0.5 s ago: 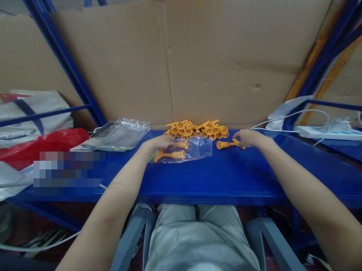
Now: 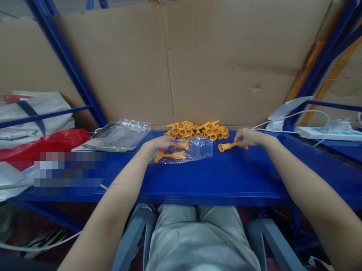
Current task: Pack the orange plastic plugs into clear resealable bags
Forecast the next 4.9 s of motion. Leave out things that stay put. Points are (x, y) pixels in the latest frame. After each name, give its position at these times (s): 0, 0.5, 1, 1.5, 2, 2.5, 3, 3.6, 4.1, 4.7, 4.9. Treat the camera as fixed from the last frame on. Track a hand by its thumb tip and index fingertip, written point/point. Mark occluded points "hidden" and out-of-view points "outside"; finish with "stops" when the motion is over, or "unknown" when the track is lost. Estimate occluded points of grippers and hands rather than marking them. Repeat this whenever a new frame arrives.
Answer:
clear resealable bag with colorful header: (184, 151) (186, 154) (189, 156) (190, 155) (191, 155) (191, 155) (193, 153) (193, 153) (193, 154) stops
orange plastic plug: (171, 156) (171, 156) (177, 157) (179, 158) (179, 158) (184, 158) (189, 156) (189, 156) (188, 157) stops
orange plastic plug: (178, 145) (181, 146) (184, 147) (185, 147) (186, 148) (189, 149) (190, 147) (191, 147) (190, 148) stops
orange plastic plug: (232, 145) (218, 147) (212, 147) (208, 145) (207, 146) (204, 145) (197, 143) (195, 143) (194, 144) stops
right hand: (240, 143)/(235, 145) (229, 147)/(225, 148) (222, 149)/(220, 149) (216, 152)/(216, 149) (215, 153)/(215, 151) (214, 150)/(210, 149) (206, 148)/(207, 140) (208, 147)/(207, 143) (207, 148)/(201, 143) (205, 148)/(202, 148) (204, 148)/(201, 148)

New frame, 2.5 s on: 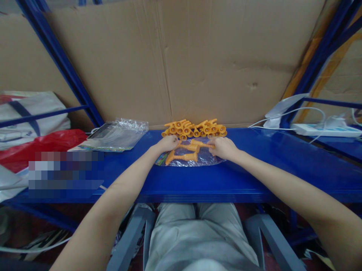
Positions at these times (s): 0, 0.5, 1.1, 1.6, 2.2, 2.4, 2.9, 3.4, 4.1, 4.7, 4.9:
orange plastic plug: (202, 144) (195, 142) (193, 142) (192, 143) stops
left hand: (178, 141)/(177, 143) (178, 139)/(178, 142) (179, 137)/(178, 139) (180, 139)/(182, 139) (183, 139)/(182, 142) (183, 139)/(182, 142) (183, 139)/(182, 141) (182, 138)/(182, 141) (183, 139)/(174, 143) (185, 143)/(177, 147) (186, 145)/(178, 149)
right hand: (211, 148)/(208, 147) (204, 146)/(204, 139) (206, 146)/(204, 142) (205, 147)/(199, 141) (203, 147)/(200, 147) (202, 147)/(199, 147) (202, 148)/(198, 141) (196, 154)/(197, 157) (194, 160)/(192, 159) stops

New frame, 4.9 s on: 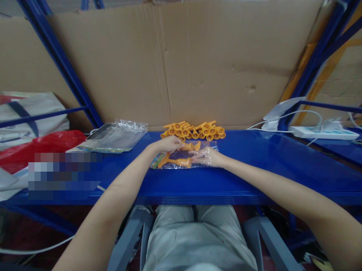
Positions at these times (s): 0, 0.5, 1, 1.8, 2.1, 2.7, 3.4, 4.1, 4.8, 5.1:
orange plastic plug: hidden (209, 124) (208, 124) (205, 120) (215, 116) (216, 144) (214, 151) (200, 149) (187, 151) (184, 151)
left hand: (185, 146)/(177, 150) (185, 150)/(176, 153) (182, 148)/(173, 151) (182, 147)/(174, 151) (181, 147)/(174, 151) (181, 147)/(173, 150) (182, 147)/(174, 150) (176, 143)/(171, 148) (173, 142)/(167, 152) (175, 142)/(167, 152)
right hand: (191, 161)/(189, 162) (190, 160)/(189, 161) (208, 130)/(206, 133) (209, 122)/(208, 118) (219, 112)/(218, 104) (209, 147)/(203, 139) (222, 152)/(221, 152) (210, 149)/(208, 150) (199, 151)/(197, 152) (196, 154)/(195, 153)

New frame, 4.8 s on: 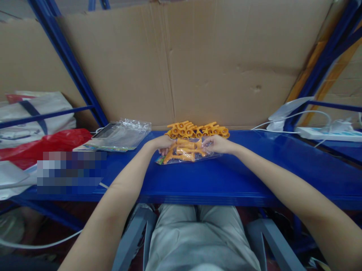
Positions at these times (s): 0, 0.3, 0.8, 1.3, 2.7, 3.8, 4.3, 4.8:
orange plastic plug: hidden hidden hidden hidden (177, 128) (231, 138) (224, 145) (225, 146)
left hand: (177, 141)/(171, 152) (178, 142)/(171, 151) (183, 142)/(171, 152) stops
right hand: (203, 151)/(201, 152) (200, 154)/(199, 153) (200, 154)/(197, 153) (201, 151)/(198, 150) (182, 131)/(175, 126) (221, 133)/(221, 123) (221, 145)/(219, 140) (232, 149)/(228, 147)

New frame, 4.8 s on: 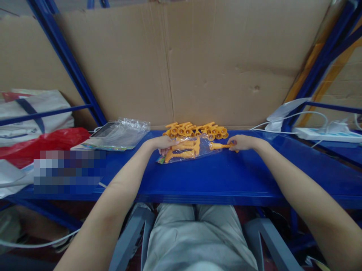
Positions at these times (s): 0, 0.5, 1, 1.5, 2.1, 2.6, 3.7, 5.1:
clear resealable bag with colorful header: (189, 149) (189, 149) (190, 150) (190, 150) (190, 149) (192, 152) (190, 153) (205, 156)
orange plastic plug: (223, 146) (217, 143) (209, 144) (202, 147) (202, 146) (199, 149) hidden hidden
left hand: (182, 142)/(169, 152) (183, 142)/(170, 153) (183, 143)/(169, 151) (183, 140)/(170, 151) (185, 136)/(171, 150) (185, 137)/(174, 150) (185, 149)/(175, 151) (193, 141)/(187, 147)
right hand: (230, 149)/(227, 147) (226, 145)/(224, 145) (216, 145)/(215, 143) (208, 148)/(206, 146) (209, 144)/(208, 141) (206, 145)/(206, 142) (203, 153)/(206, 151) (219, 136)/(224, 139)

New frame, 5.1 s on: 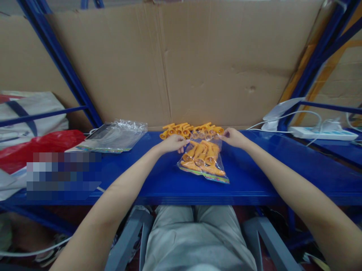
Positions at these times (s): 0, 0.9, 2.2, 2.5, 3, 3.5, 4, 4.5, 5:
left hand: (191, 142)/(184, 148) (186, 140)/(182, 141) (183, 144)/(187, 142) (182, 145)/(184, 144) (178, 143)/(183, 146) (179, 144)/(181, 147) (180, 145)/(182, 148) (181, 145)/(184, 147) (187, 147)/(188, 149)
right hand: (216, 137)/(221, 139) (208, 139)/(212, 141) (211, 143)/(210, 141) (212, 145)/(213, 142) (217, 144)/(215, 147) (216, 145)/(213, 146) (209, 142)/(214, 149) (206, 142)/(210, 140) (209, 148)/(214, 150)

